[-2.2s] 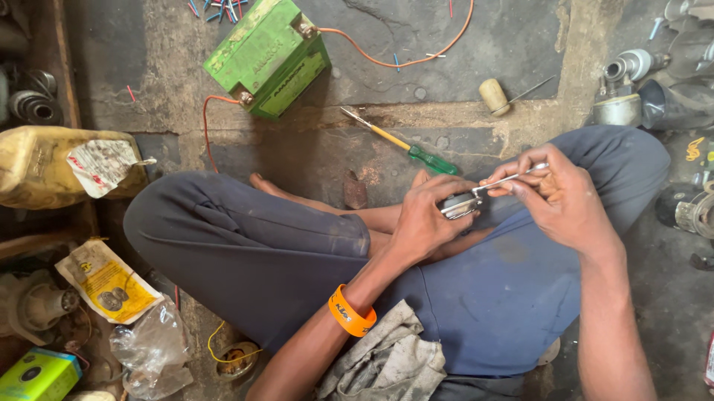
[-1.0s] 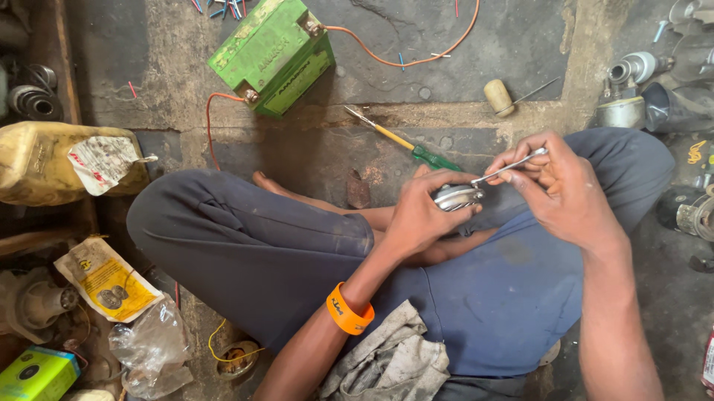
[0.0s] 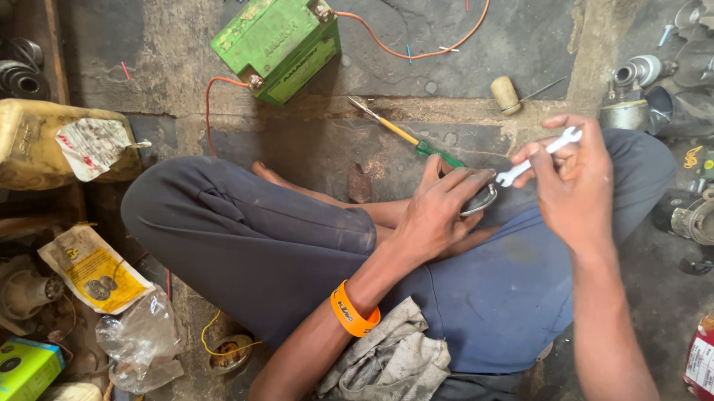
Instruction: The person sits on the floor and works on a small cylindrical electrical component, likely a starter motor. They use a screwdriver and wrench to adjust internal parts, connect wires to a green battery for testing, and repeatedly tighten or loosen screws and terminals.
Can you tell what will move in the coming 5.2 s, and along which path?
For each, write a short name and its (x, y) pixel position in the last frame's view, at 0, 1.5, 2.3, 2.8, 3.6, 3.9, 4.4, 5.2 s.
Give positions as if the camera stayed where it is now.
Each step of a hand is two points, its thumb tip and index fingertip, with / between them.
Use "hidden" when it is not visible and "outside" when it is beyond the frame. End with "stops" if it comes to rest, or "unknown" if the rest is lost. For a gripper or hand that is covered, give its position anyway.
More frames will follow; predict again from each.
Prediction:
round chrome and black horn: (479, 199) (472, 200) (476, 202) (475, 203) (478, 205) (475, 204) (475, 201) (462, 191)
small silver wrench: (539, 157) (524, 174) (539, 173) (528, 178) (547, 176) (541, 176) (544, 176) (545, 169)
left hand: (478, 214)/(492, 171) (480, 212)/(487, 178) (484, 215)/(492, 186) (482, 217)/(492, 184) (486, 219)/(498, 182) (488, 219)/(496, 182) (488, 216)/(496, 186) (475, 205)/(483, 170)
right hand: (530, 145)/(544, 124) (521, 175)/(531, 168) (540, 168)/(550, 162) (522, 182)/(523, 169) (554, 172)/(556, 165) (551, 171)/(551, 166) (556, 173)/(555, 166) (552, 164)/(558, 164)

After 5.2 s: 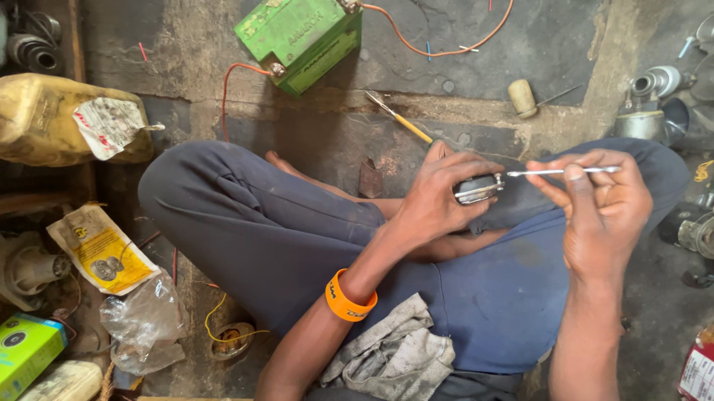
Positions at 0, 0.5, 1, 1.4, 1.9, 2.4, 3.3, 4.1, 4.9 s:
round chrome and black horn: (476, 189) (469, 185) (464, 183) (463, 181) (462, 182) (461, 179) (462, 181) (463, 185) (463, 189)
small silver wrench: (562, 172) (537, 163) (534, 158) (534, 155) (534, 156) (531, 153) (537, 154) (535, 158) (528, 165)
left hand: (488, 204)/(499, 170) (480, 200)/(491, 163) (479, 199)/(486, 167) (479, 198)/(484, 166) (478, 198)/(484, 168) (482, 202)/(481, 169) (484, 205)/(489, 174) stops
right hand: (570, 166)/(575, 167) (545, 159)/(549, 153) (540, 151)/(541, 147) (540, 151)/(543, 148) (537, 153)/(538, 149) (521, 159)/(537, 134) (526, 161)/(542, 132) (520, 168)/(526, 153) (517, 179)/(515, 162)

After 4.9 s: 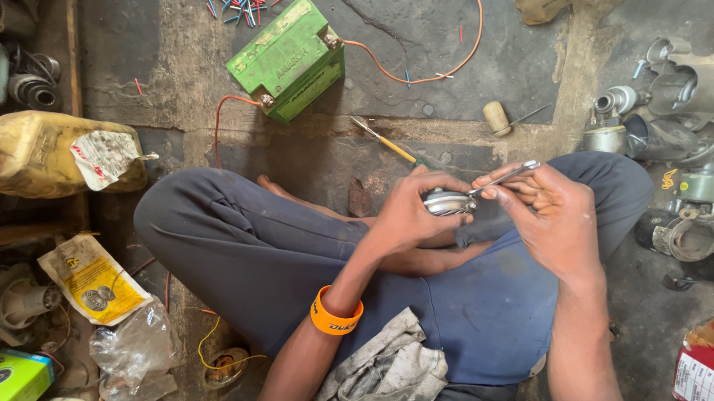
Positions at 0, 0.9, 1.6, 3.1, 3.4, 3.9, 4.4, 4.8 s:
round chrome and black horn: (447, 203) (453, 207) (449, 201) (343, 150) (324, 139) (339, 149) (383, 158) (380, 156)
small silver wrench: (504, 178) (533, 190) (520, 203) (377, 99) (350, 79) (369, 98) (426, 124) (422, 122)
green and yellow screwdriver: (399, 150) (399, 150) (399, 150) (399, 150) (419, 152) (479, 121) (478, 216) (471, 216)
left hand: (467, 223)/(469, 192) (474, 230)/(482, 190) (467, 221)/(474, 187) (362, 141)/(347, 118) (341, 130)/(322, 108) (359, 140)/(343, 118) (409, 160)/(393, 129) (408, 162)/(393, 131)
right hand: (496, 192)/(492, 176) (516, 198)/(526, 190) (506, 202)/(518, 203) (521, 262)/(565, 227) (439, 189)/(448, 157) (508, 166)/(497, 156) (506, 256)/(509, 222) (497, 255)/(502, 224)

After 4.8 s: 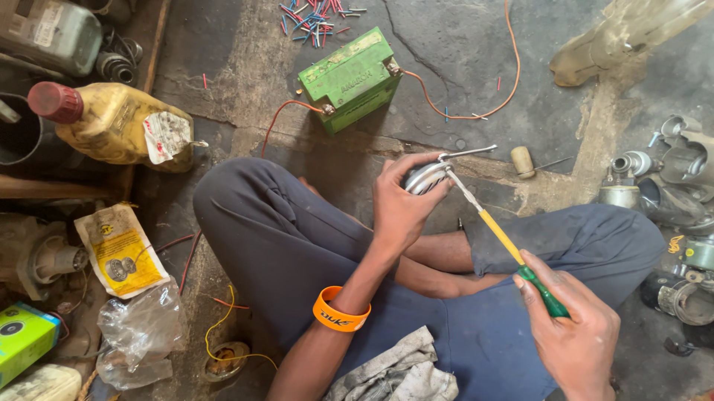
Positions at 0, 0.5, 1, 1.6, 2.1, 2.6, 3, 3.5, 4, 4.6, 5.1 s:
round chrome and black horn: (426, 177) (430, 182) (441, 189) (444, 193) (446, 196) (451, 200) (445, 194) (442, 195) (455, 207) stops
small silver wrench: (469, 153) (467, 153) (480, 158) (486, 158) (491, 164) (494, 170) (490, 166) (486, 161) (517, 174) (524, 186) (464, 214)
green and yellow screwdriver: (504, 241) (499, 241) (511, 253) (499, 260) (504, 262) (495, 270) (505, 257) (489, 261) (489, 284) (499, 283) (503, 277)
left hand: (451, 185)/(441, 156) (451, 185)/(443, 158) (459, 194)/(455, 164) (462, 198)/(460, 168) (464, 202)/(462, 174) (468, 208)/(470, 179) (459, 199)/(460, 174) (456, 203)/(459, 172) (473, 217)/(481, 184) (473, 216)/(475, 187) (467, 216)/(470, 189)
right hand: (524, 282)/(531, 254) (514, 282)/(523, 256) (546, 284)/(514, 278) (526, 291)/(499, 295) (510, 298)/(516, 276) (523, 300)/(497, 307) (518, 297)/(527, 271) (509, 303)/(492, 281) (513, 324)/(490, 318) (527, 321)/(490, 306) (508, 320)/(515, 284)

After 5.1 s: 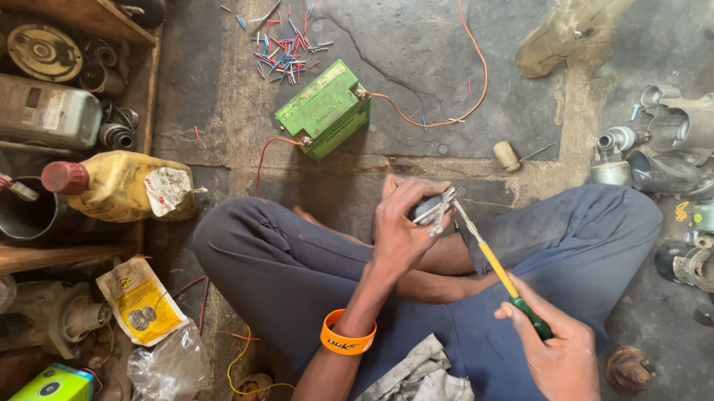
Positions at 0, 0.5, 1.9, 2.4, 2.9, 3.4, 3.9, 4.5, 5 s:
round chrome and black horn: (433, 208) (435, 211) (430, 210) (424, 208) (434, 211) (441, 226) (431, 228) (434, 231) (430, 242)
small silver wrench: (442, 213) (443, 219) (402, 197) (389, 190) (376, 183) stops
green and yellow screwdriver: (499, 268) (504, 280) (523, 241) (444, 142) stops
left hand: (449, 214)/(446, 189) (456, 216)/(451, 193) (446, 203)/(437, 188) (433, 200)/(427, 173) (449, 225)/(443, 196) (459, 250)/(464, 197) (429, 211)/(440, 217) (278, 212)/(214, 190) (392, 259)/(341, 227)
right hand: (512, 311)/(514, 274) (542, 313)/(499, 299) (540, 285)/(537, 261) (463, 194)/(453, 184) (436, 235)/(443, 199) (443, 243)/(461, 215) (455, 239)/(443, 231) (460, 242)/(452, 224) (460, 253)/(443, 238)

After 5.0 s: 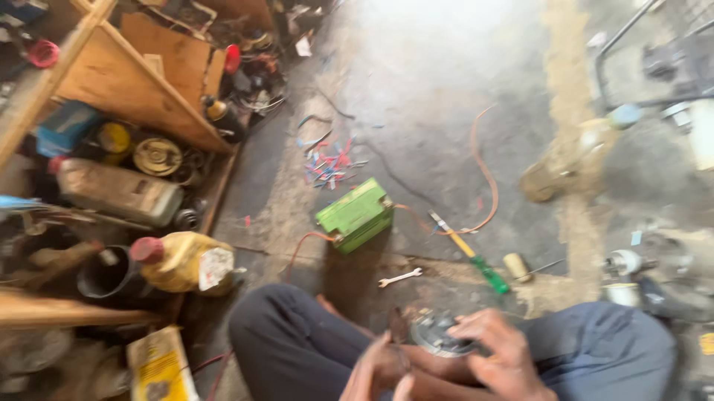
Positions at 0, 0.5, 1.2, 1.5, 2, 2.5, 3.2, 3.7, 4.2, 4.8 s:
round chrome and black horn: (443, 332) (439, 392) (428, 302) (430, 294) (425, 309) (364, 261) (332, 247) (316, 250) (302, 238) (312, 233)
long orange wire: (491, 216) (491, 216) (491, 216) (491, 216) (491, 216) (491, 216) (490, 214) (483, 224) (474, 264) (421, 290)
left hand: (404, 342)/(360, 305) (443, 390)/(449, 393) (429, 318)/(442, 288) (433, 311)/(438, 279) (429, 333)/(426, 310) (371, 261)/(375, 252) (328, 239)/(325, 229) (317, 245)/(316, 237) (311, 232)/(303, 236) (331, 229)/(306, 219)
right hand: (472, 348)/(454, 329) outside/(443, 400) (451, 321)/(451, 289) (447, 318)/(448, 278) (440, 330)/(428, 289) (466, 206)/(474, 194) (485, 192)/(488, 181) (462, 201)/(473, 190) (459, 192)/(428, 227) (372, 225)/(373, 225)

